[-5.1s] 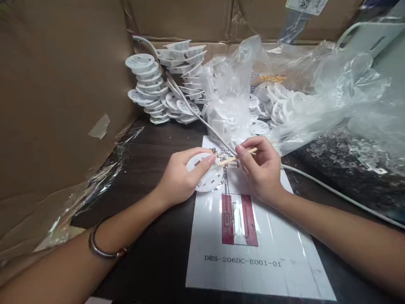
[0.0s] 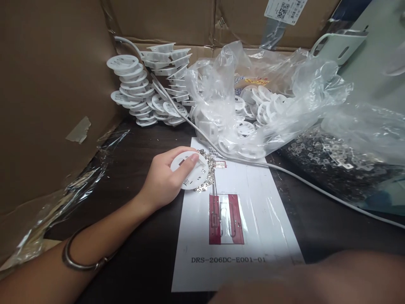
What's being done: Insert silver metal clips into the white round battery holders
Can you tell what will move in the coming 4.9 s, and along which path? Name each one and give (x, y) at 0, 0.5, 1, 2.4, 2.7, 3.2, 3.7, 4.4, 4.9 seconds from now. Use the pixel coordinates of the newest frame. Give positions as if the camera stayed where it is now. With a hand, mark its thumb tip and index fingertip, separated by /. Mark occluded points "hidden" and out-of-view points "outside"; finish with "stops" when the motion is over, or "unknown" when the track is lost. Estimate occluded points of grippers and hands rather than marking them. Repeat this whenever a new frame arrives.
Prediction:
thin wooden stick: hidden hidden hidden (232, 150) (234, 150) (236, 150) (234, 150) (233, 150) (224, 151)
left hand: (198, 156)/(200, 160) (199, 156)/(199, 160) (193, 151)/(197, 158) (197, 154)/(197, 158) (196, 154)/(197, 159) (201, 160)/(198, 158) (200, 158)/(198, 159) (200, 162)/(199, 160) (201, 165)/(202, 160)

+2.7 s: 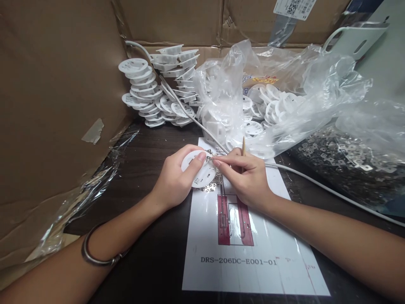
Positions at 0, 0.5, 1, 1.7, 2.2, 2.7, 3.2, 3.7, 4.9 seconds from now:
thin wooden stick: (244, 149) (245, 150) (243, 149) (241, 149) (232, 151) (232, 151) (230, 164) (258, 163) (248, 160)
left hand: (205, 154)/(206, 159) (210, 160)/(207, 158) (209, 157)/(207, 159) (208, 161)/(207, 159) (210, 164)/(210, 160) (208, 163)/(209, 159) (203, 159)/(203, 156) stops
right hand: (215, 163)/(209, 161) (215, 162)/(211, 160) (215, 164)/(215, 166) (215, 166)/(215, 167) (210, 168)/(210, 168) (210, 168)/(210, 166) (227, 158)/(224, 152) (224, 159)/(218, 161) (217, 160)/(211, 161)

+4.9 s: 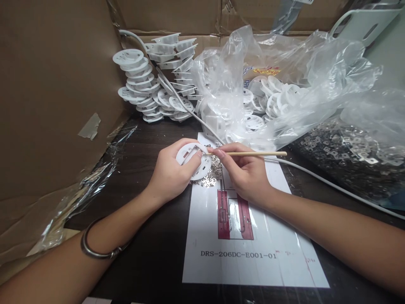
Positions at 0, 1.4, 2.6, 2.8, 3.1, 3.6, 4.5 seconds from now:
white round battery holder: (194, 162) (199, 168) stops
thin wooden stick: (248, 154) (246, 153) (246, 153) (248, 154) (248, 158) (247, 159) (247, 162)
left hand: (201, 154)/(202, 150) (209, 158)/(212, 155) (208, 158)/(213, 155) (207, 158)/(212, 155) (207, 159)/(211, 155) stops
right hand: (216, 154)/(210, 155) (215, 154)/(209, 156) (215, 154)/(211, 159) (215, 156)/(210, 157) (214, 160)/(211, 154) stops

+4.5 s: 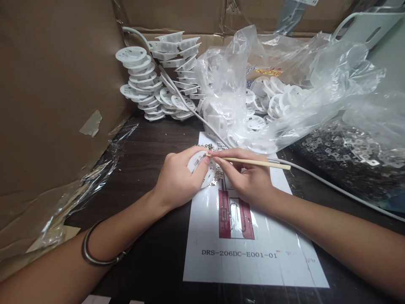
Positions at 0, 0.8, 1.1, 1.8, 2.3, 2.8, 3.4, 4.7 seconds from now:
thin wooden stick: (250, 161) (249, 160) (250, 165) (253, 167) (256, 164) (253, 167) (252, 169) (255, 166)
left hand: (207, 159)/(215, 156) (207, 157)/(212, 153) (208, 157)/(214, 154) (209, 157)/(214, 153) (209, 157)/(214, 153) (209, 157)/(213, 153) (211, 159)/(217, 154) (204, 153)/(207, 150)

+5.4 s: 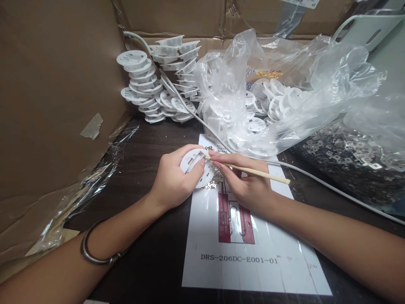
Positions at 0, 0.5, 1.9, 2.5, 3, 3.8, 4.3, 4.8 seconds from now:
white round battery holder: (197, 168) (197, 166) (199, 169) (200, 167) (211, 154) (209, 155) (205, 163) (205, 163)
thin wooden stick: (249, 171) (255, 161) (264, 168) (249, 167) (255, 162) (250, 167) (245, 173) (242, 176)
left hand: (206, 161)/(209, 154) (205, 158)/(206, 154) (205, 159)/(207, 156) (208, 160)/(207, 155) (205, 145)/(217, 151) (195, 134)/(215, 156) (203, 149)/(203, 154) (202, 148)/(205, 150)
right hand: (217, 165)/(210, 161) (220, 161)/(214, 159) (223, 160)/(218, 157) (214, 162)/(211, 163) (228, 145)/(216, 153) (222, 155)/(211, 147) (215, 172)/(208, 147) (215, 168)/(201, 146)

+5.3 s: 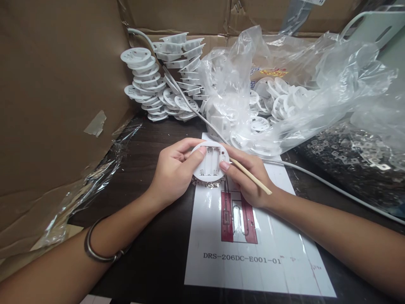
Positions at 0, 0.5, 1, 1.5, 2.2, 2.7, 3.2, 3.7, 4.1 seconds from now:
white round battery holder: (210, 161) (210, 161) (214, 150) (211, 151) (203, 152) (206, 153) stops
thin wooden stick: (250, 176) (250, 176) (257, 169) (255, 173) (262, 144) (224, 166) (227, 163) stops
left hand: (208, 147)/(212, 147) (210, 148)/(214, 144) (209, 147)/(207, 131) (219, 158)/(219, 139) (218, 166)/(200, 138) (221, 167)/(212, 138) (223, 171)/(213, 137) (225, 172)/(213, 137) (225, 174)/(213, 136)
right hand: (221, 165)/(207, 141) (222, 165)/(207, 142) (223, 153)/(218, 144) (230, 162)/(222, 154) (248, 149)/(239, 156) (229, 166)/(232, 169) (227, 164)/(234, 165) (225, 167)/(233, 163) (227, 165)/(232, 161)

